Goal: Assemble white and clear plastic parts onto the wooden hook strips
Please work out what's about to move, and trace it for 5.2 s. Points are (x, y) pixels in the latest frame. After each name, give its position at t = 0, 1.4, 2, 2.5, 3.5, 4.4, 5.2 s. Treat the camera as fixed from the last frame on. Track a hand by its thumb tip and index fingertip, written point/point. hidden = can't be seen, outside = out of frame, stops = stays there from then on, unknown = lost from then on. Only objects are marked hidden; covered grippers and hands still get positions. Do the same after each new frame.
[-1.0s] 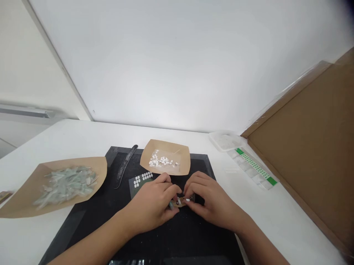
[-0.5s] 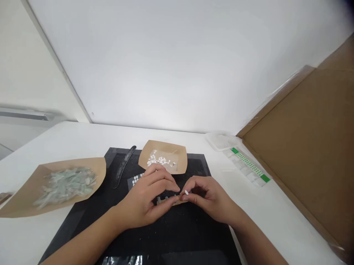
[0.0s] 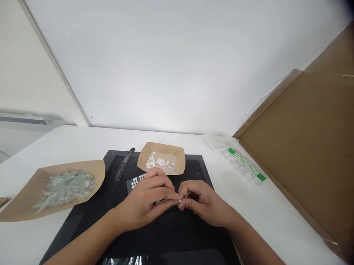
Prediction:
small metal peg with white pad: (181, 200) (173, 195) (175, 189) (175, 190) (172, 187) (170, 189) (172, 187)
left hand: (174, 200)/(182, 199) (167, 195)/(168, 196) (171, 191)/(174, 191) (170, 190)/(175, 190) (168, 187)/(170, 192) (166, 190)/(168, 196) (169, 191)/(169, 194)
right hand: (177, 203)/(180, 206) (172, 200)/(171, 200) (179, 191)/(177, 201) (177, 190)/(178, 200) (175, 188)/(177, 198) (173, 189)/(174, 200) (175, 188)/(173, 197)

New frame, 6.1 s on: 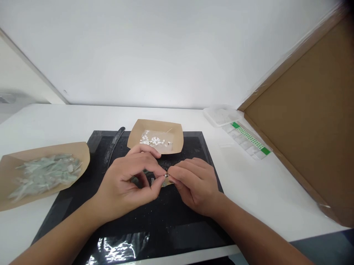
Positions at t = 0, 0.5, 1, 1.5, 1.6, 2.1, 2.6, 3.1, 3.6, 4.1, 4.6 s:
small metal peg with white pad: (167, 175) (166, 185) (167, 186) (172, 177) (171, 177) (168, 178) (170, 177) (170, 177) (169, 174) stops
left hand: (160, 176)/(166, 179) (162, 183)/(163, 188) (161, 179)/(162, 187) (163, 177)/(164, 177) (164, 177)/(166, 177) (164, 180)/(168, 178) (164, 181)/(169, 179) (165, 178)/(172, 180) (164, 176)/(171, 176) stops
right hand: (172, 174)/(169, 178) (170, 184)/(167, 190) (164, 192)/(164, 191) (170, 181)/(168, 183) (171, 179)/(170, 182) (173, 178)/(169, 181) (172, 177)/(170, 178) (178, 173)/(172, 177) (177, 171)/(173, 176) (176, 170)/(172, 174) (175, 171)/(170, 175)

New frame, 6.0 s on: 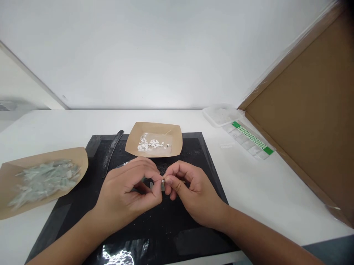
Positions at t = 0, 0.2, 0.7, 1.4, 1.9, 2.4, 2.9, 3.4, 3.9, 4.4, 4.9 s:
small metal peg with white pad: (163, 181) (164, 179) (165, 179) (163, 180) (164, 179) (163, 184) (163, 192) (172, 178) (172, 167) (176, 171) (183, 173)
left hand: (160, 181)/(162, 186) (160, 182)/(165, 185) (161, 182)/(166, 185) (159, 182)/(162, 188) (160, 182)/(164, 186) (157, 186)/(161, 192) (156, 193)/(158, 198) (132, 148)/(132, 148) (133, 140)/(135, 138) (169, 194)/(170, 172) (169, 192)/(169, 174)
right hand: (164, 176)/(165, 182) (164, 175)/(165, 182) (164, 175)/(166, 181) (164, 177)/(165, 183) (164, 176)/(165, 182) (162, 179)/(164, 185) (164, 189)/(162, 188) (175, 171)/(168, 176) (174, 163)/(172, 164) (180, 167)/(175, 170) (187, 175)/(185, 175)

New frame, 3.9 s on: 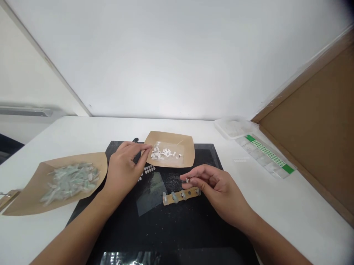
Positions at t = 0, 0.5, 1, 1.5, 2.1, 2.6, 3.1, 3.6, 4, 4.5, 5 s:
small metal peg with white pad: (187, 180) (191, 184) (197, 187) (189, 192) stops
left hand: (150, 151)/(152, 148) (184, 208)/(185, 185) (182, 205)/(182, 186) (179, 199)/(182, 188) (177, 199)/(180, 188) (178, 199)/(180, 188) (178, 200)/(180, 190) (184, 197)/(186, 192) (182, 195)/(183, 196) (181, 196)/(182, 196) (176, 195)/(182, 194)
right hand: (190, 176)/(187, 177) (196, 181)/(190, 184) (201, 189)/(199, 189) (193, 192)/(192, 193) stops

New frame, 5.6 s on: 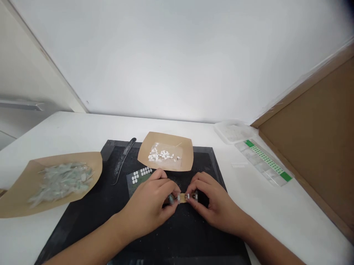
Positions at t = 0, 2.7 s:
right hand: (191, 197)/(190, 197) (190, 204)/(191, 200)

